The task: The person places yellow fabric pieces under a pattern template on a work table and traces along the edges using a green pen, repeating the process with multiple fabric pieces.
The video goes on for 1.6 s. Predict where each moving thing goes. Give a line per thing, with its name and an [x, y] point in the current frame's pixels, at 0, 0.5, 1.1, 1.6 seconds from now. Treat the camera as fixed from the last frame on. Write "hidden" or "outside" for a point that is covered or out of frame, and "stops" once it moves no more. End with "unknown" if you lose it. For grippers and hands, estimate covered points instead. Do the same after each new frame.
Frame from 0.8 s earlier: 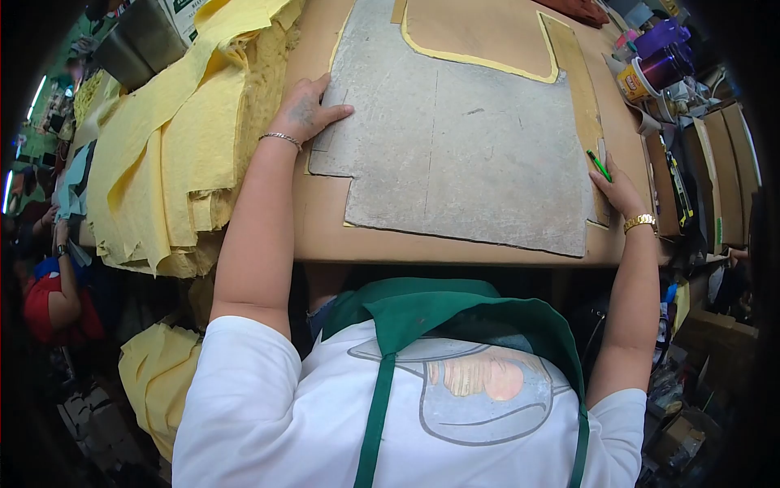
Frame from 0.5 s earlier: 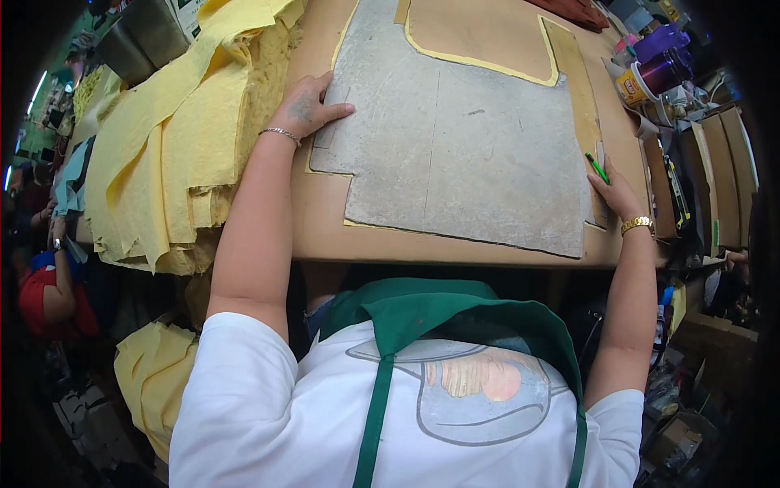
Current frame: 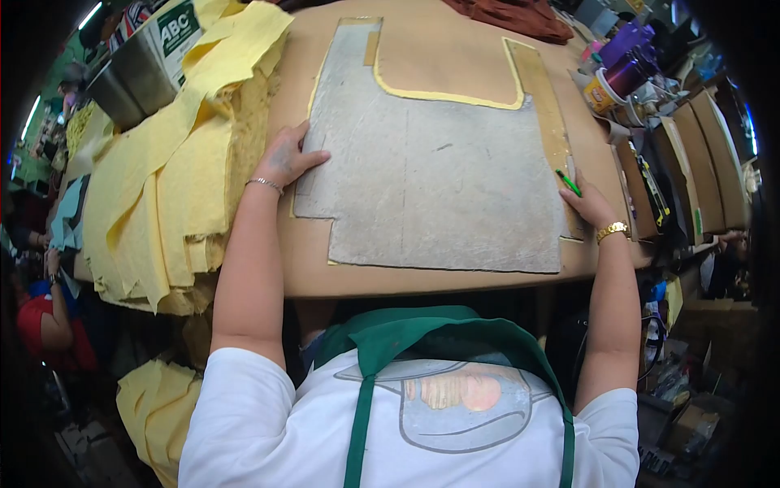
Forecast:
gray U-shaped pattern template: [429, 177] [437, 177] [430, 178] [447, 182]

